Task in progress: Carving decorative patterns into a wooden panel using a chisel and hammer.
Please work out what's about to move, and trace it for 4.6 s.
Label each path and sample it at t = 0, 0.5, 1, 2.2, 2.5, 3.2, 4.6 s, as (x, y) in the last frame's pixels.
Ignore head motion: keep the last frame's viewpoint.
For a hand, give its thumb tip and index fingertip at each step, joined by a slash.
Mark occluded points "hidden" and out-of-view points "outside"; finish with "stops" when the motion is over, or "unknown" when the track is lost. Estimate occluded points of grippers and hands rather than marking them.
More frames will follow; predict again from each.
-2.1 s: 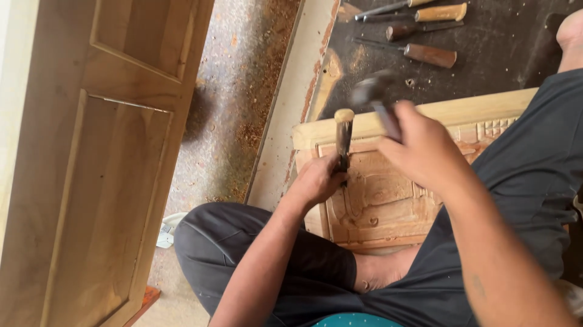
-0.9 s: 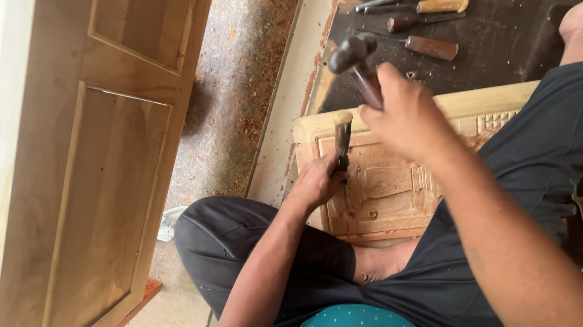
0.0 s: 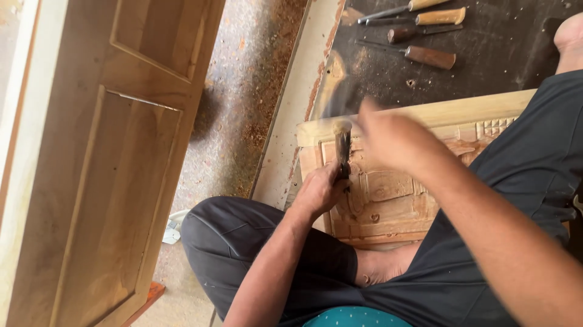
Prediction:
ball-peen hammer: (353, 116) (356, 131) (359, 119) (370, 104) (350, 143) (347, 145) (442, 172)
gouge chisel with worn brown handle: (343, 156) (342, 162) (345, 159) (337, 168) (338, 170) (337, 175) (266, 164)
left hand: (347, 183)/(343, 168) (346, 187)/(343, 172) (346, 188)/(343, 175) (341, 192)/(337, 180) (342, 193)/(340, 179) (340, 195)/(340, 181) (297, 177)/(290, 167)
right hand: (370, 138)/(371, 125) (373, 148)/(371, 131) (370, 151)/(374, 137) (364, 135)/(384, 124) (365, 162)/(370, 149) (362, 159)/(366, 146) (424, 183)/(448, 174)

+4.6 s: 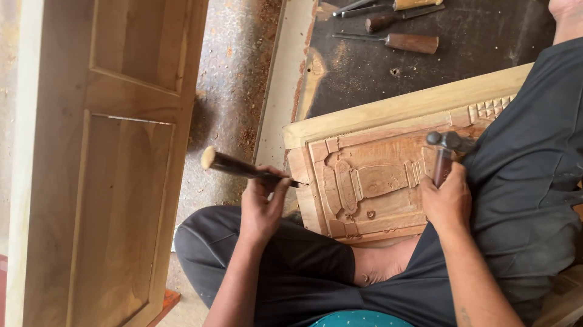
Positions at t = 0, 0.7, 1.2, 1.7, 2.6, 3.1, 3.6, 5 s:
ball-peen hammer: (444, 162) (446, 168) (444, 165) (355, 110) (385, 117) (454, 171) stops
gouge chisel with worn brown handle: (255, 172) (296, 164) (327, 148) (333, 147) (324, 153) (342, 191) (412, 250) (563, 245)
left hand: (288, 182)/(281, 172) (321, 184)/(314, 173) (335, 173)/(330, 162) (336, 174)/(334, 150) (334, 176)/(329, 163) (328, 190)/(336, 179) (313, 205)/(318, 200) (319, 131)/(297, 108)
right hand: (424, 176)/(449, 164) (412, 192)/(435, 168) (427, 171)/(433, 163) (374, 129)/(377, 118) (373, 141)/(387, 137) (409, 187)/(403, 172) (410, 260)/(401, 245) (544, 234)/(547, 236)

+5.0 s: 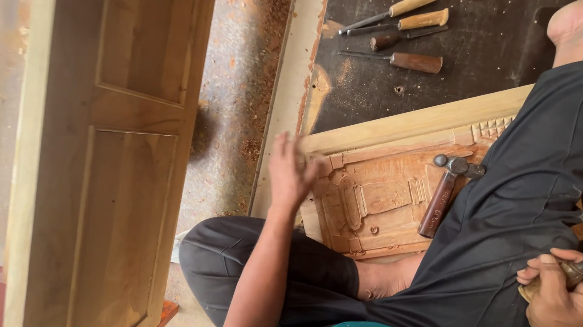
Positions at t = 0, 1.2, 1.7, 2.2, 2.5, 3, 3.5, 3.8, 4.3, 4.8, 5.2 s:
gouge chisel with worn brown handle: (565, 274) outside outside outside (534, 265) (539, 290) (470, 213) (431, 119) (405, 87) (430, 72) (430, 72)
carved wooden panel with vase relief: (416, 178) (416, 178) (416, 178) (416, 178) (416, 178) (435, 201) (443, 199) (429, 174) stops
left hand: (318, 156)/(295, 133) (360, 225)/(351, 205) (393, 238)/(393, 233) unknown
right hand: (546, 262)/(549, 264) (552, 264)/(557, 265) (578, 244)/outside (552, 233)/(562, 228) (479, 243)/(487, 233) (469, 263)/(471, 257) (444, 203)/(442, 200) (423, 131)/(417, 117) (409, 114)/(406, 95) unknown

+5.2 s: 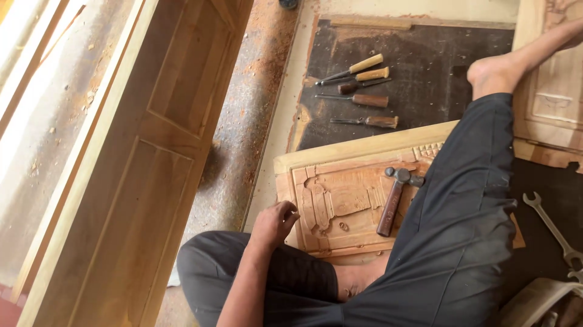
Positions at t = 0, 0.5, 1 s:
left hand: (298, 214)/(293, 211) (302, 206)/(299, 201) (310, 193)/(306, 187)
right hand: (572, 40)/outside (556, 36)/(552, 24) (390, 204)/(391, 202)

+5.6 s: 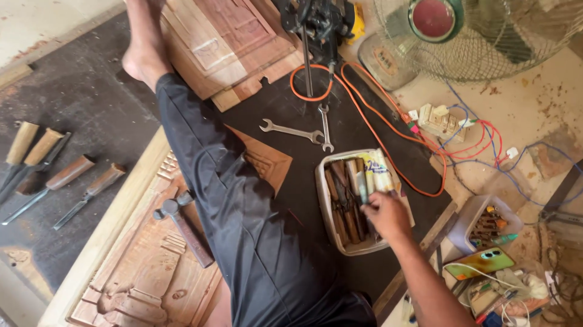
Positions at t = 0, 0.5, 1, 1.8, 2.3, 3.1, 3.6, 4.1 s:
ball-peen hammer: (186, 229) (186, 229) (186, 229) (216, 243) (200, 220) (176, 242) (171, 253) (75, 285)
right hand: (361, 209)/(366, 204) (362, 197)/(369, 194) (349, 198)/(339, 194) (218, 240)/(215, 222) (209, 226)/(206, 205) (196, 253)/(190, 239) (193, 263)/(185, 249) (120, 287)/(109, 272)

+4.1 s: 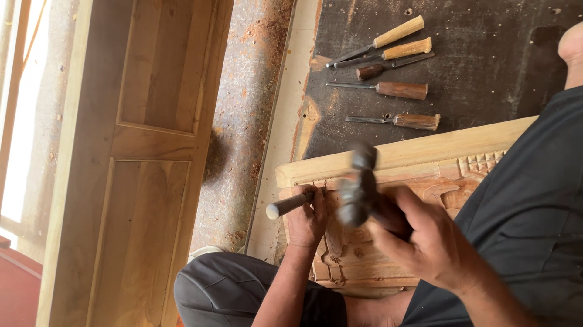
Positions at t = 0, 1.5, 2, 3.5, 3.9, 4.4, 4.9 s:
ball-peen hammer: (378, 207) (423, 226) (383, 235) (439, 222) (435, 239) (435, 239) (441, 235)
flat chisel with long dark handle: (296, 202) (290, 203) (293, 198) (268, 257) (278, 234) (263, 228) (295, 262)
carved wooden panel with vase relief: (401, 210) (401, 210) (401, 210) (401, 210) (408, 212) (412, 198) (409, 207)
left hand: (321, 192)/(316, 190) (314, 189)/(309, 188) (315, 190)/(313, 185) (300, 253)/(295, 249) (310, 231)/(304, 228) (295, 223)/(291, 219) (322, 257)/(316, 254)
right hand: (377, 226)/(381, 207) (407, 239)/(426, 241) (372, 230)/(368, 212) (424, 230)/(445, 206) (365, 275)/(359, 227) (344, 275)/(331, 251) (431, 235)/(439, 230)

